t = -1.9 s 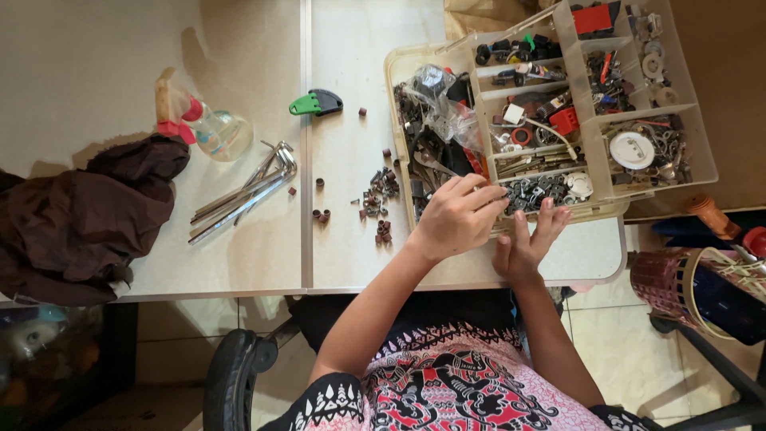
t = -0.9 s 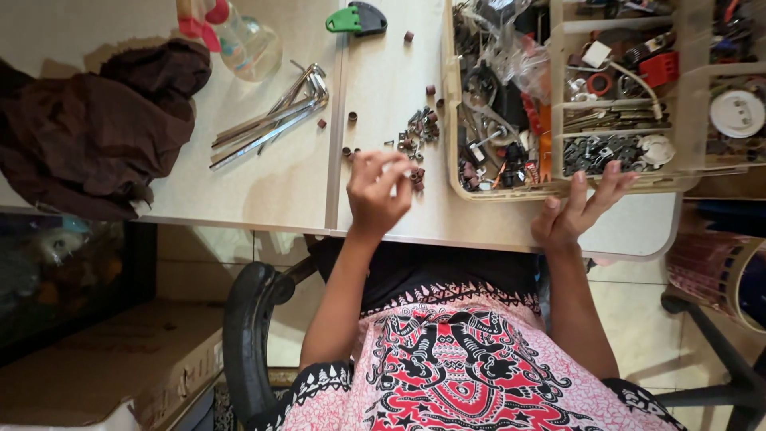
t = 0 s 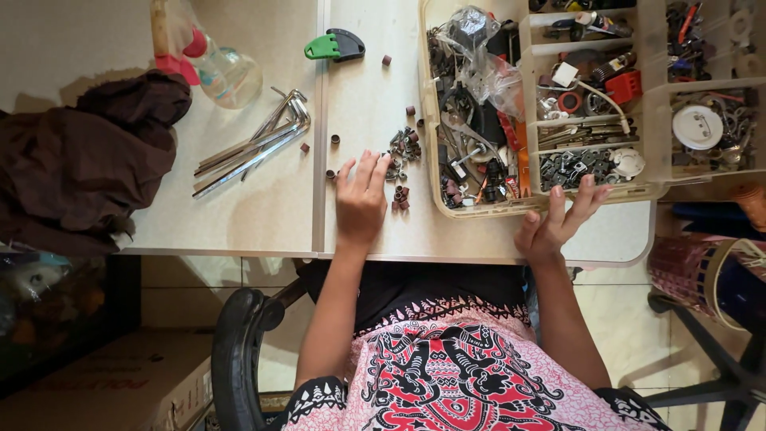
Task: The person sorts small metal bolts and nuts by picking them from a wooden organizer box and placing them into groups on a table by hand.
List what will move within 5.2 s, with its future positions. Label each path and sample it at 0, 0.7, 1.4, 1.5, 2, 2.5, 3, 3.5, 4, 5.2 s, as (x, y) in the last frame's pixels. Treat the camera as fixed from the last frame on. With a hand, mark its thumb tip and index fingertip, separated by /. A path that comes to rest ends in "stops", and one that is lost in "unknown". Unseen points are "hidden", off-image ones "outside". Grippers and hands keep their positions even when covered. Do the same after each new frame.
left hand: (374, 174)/(385, 154) (380, 178)/(379, 163) (380, 193)/(387, 180) (381, 192)/(389, 178) (462, 186)/(468, 177) (570, 167)/(588, 144) (535, 169)/(572, 150) (534, 168)/(566, 156) (533, 166)/(552, 155) (369, 161)/(375, 144)
right hand: (536, 212)/(557, 186) (535, 210)/(556, 186) (535, 212)/(553, 187) (534, 212)/(552, 189) (532, 212)/(552, 188) (535, 217)/(554, 191) (535, 216)/(553, 193) (532, 215)/(555, 188) (540, 187)/(554, 158) (533, 195)/(551, 162)

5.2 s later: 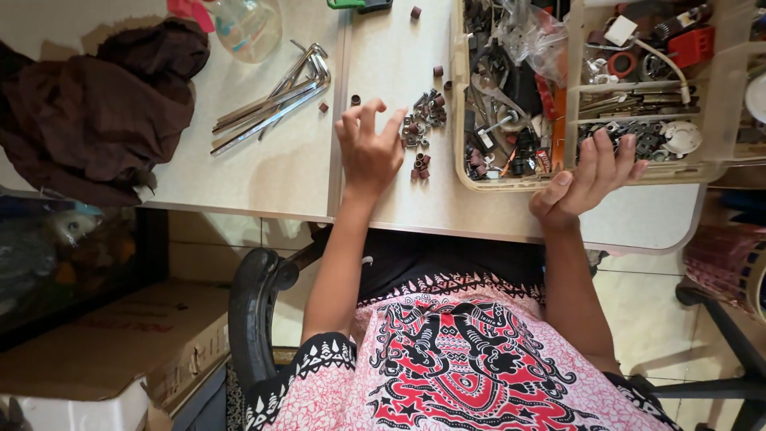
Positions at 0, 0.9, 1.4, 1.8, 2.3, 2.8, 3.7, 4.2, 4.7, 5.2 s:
small dark metal fastener: hidden hidden hidden hidden (413, 133) (459, 143) (585, 178) (598, 167) (674, 144) (668, 139)
left hand: (393, 129)/(400, 110) (408, 130)/(404, 118) (405, 135)/(402, 125) (405, 137)/(405, 125) (409, 136)/(400, 128) (462, 146)/(449, 139) (573, 177)/(586, 160) (578, 171)/(603, 148) (568, 166)/(582, 154) (574, 167)/(570, 159)
right hand: (567, 174)/(591, 138) (569, 178)/(595, 143) (569, 180)/(593, 144) (568, 183)/(591, 148) (568, 184)/(589, 148) (568, 180)/(589, 147) (582, 186)/(591, 179) (605, 176)/(614, 166) (660, 159)/(674, 151) (648, 157)/(662, 142)

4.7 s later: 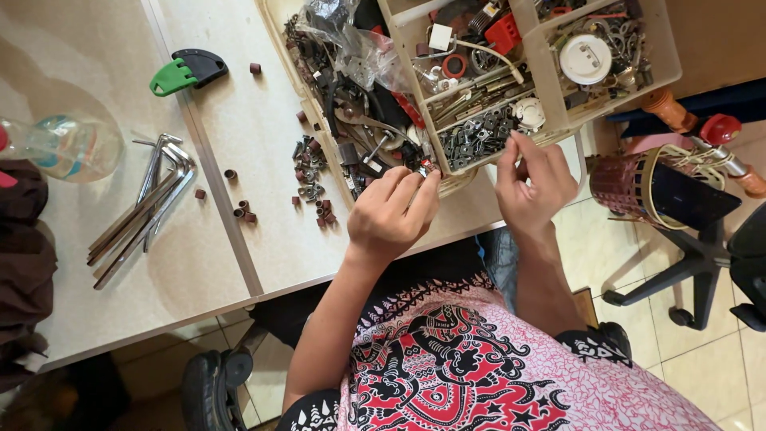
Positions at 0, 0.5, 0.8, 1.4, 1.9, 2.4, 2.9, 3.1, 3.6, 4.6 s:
left hand: (428, 185)/(433, 172) (436, 182)/(429, 177) (436, 182)/(429, 177) (438, 184)/(429, 181) (436, 185)/(427, 184) (434, 185)/(424, 186) (433, 186)/(422, 191) (433, 187)/(421, 192) (399, 221)/(394, 207) (314, 205)/(306, 196)
right hand: (511, 140)/(516, 133) (500, 143)/(503, 128) (502, 139)/(509, 124) (463, 186)/(467, 146) (473, 183)/(477, 145) (476, 177)/(475, 144) (478, 173)/(482, 145) (476, 172)/(482, 146) (463, 185)/(492, 167) (463, 190)/(473, 168)

